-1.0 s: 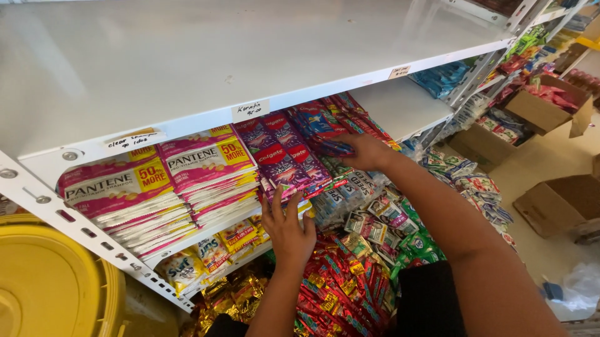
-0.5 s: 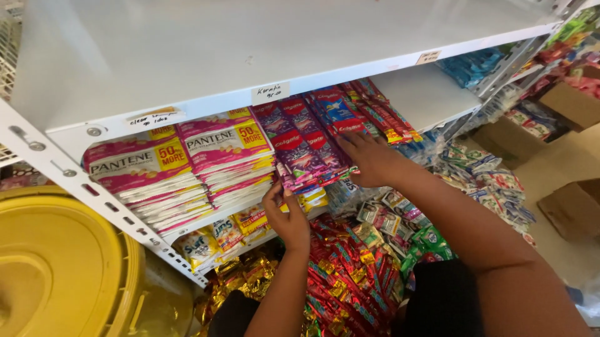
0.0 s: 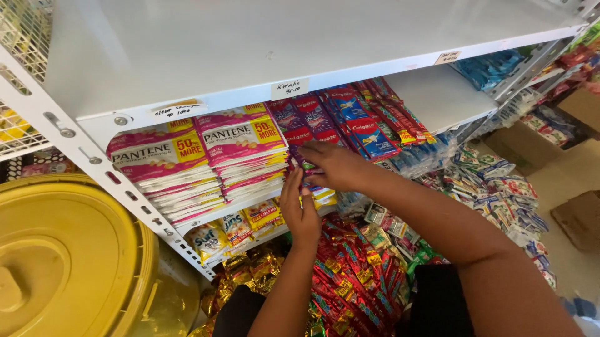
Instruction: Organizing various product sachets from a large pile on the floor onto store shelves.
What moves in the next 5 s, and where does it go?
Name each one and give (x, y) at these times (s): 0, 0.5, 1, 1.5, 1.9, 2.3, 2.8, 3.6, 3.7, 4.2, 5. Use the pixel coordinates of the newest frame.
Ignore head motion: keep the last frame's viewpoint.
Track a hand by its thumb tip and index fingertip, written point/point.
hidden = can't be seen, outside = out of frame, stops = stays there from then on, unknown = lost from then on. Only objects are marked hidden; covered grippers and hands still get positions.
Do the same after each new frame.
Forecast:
bundle of blue Colgate sachet strips: (362, 124) (362, 124) (362, 124) (362, 124) (362, 124) (373, 112) (374, 112) (397, 135) (402, 142) (402, 169) (403, 167)
purple Colgate sachet strip: (296, 133) (304, 119) (320, 132) stops
left hand: (305, 187)/(301, 170) (316, 193)/(313, 180) (317, 192)/(314, 178) (317, 193)/(313, 177) (317, 192)/(314, 178) (319, 193)/(316, 178) (320, 192)/(317, 178) (364, 208)/(376, 201) (363, 207)/(378, 200) (376, 206)/(388, 204) (392, 204)/(382, 194)
right hand: (309, 184)/(299, 148) (318, 144)/(302, 127) (342, 169)/(331, 146) (361, 168)/(341, 131) (369, 168)/(361, 131) (369, 154)/(366, 125) (366, 151)/(366, 128) (396, 195)/(394, 165) (397, 205)/(395, 173) (391, 241)/(395, 205) (392, 174)/(388, 164)

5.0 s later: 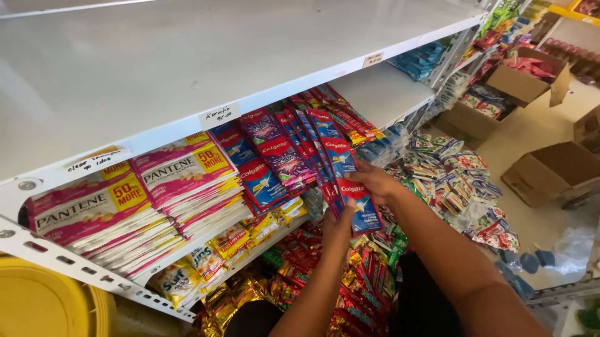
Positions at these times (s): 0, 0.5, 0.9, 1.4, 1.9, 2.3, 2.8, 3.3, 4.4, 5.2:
bundle of blue Colgate sachet strips: (342, 168) (344, 166) (339, 153) (295, 143) (280, 128) (319, 143) (379, 189) (410, 237) (335, 253) (341, 252)
green Colgate sachet strip: hidden hidden hidden hidden hidden (310, 159) (324, 173) (329, 206) (305, 216) (302, 217)
left hand: (350, 202)/(341, 195) (354, 210)/(342, 188) (355, 203)/(335, 180) (306, 188)/(285, 166) (300, 180)/(271, 158) (344, 205)/(326, 174) (350, 229)/(335, 205) (380, 248)/(354, 207) (329, 222)/(331, 211) (327, 226)/(315, 217)
right hand: (346, 174)/(343, 164) (343, 133)/(329, 140) (335, 128)/(333, 103) (303, 94)/(299, 70) (294, 55)/(285, 46) (352, 98)/(334, 79) (418, 172)/(407, 120) (461, 228)/(439, 169) (365, 240)/(348, 216) (359, 244)/(351, 218)

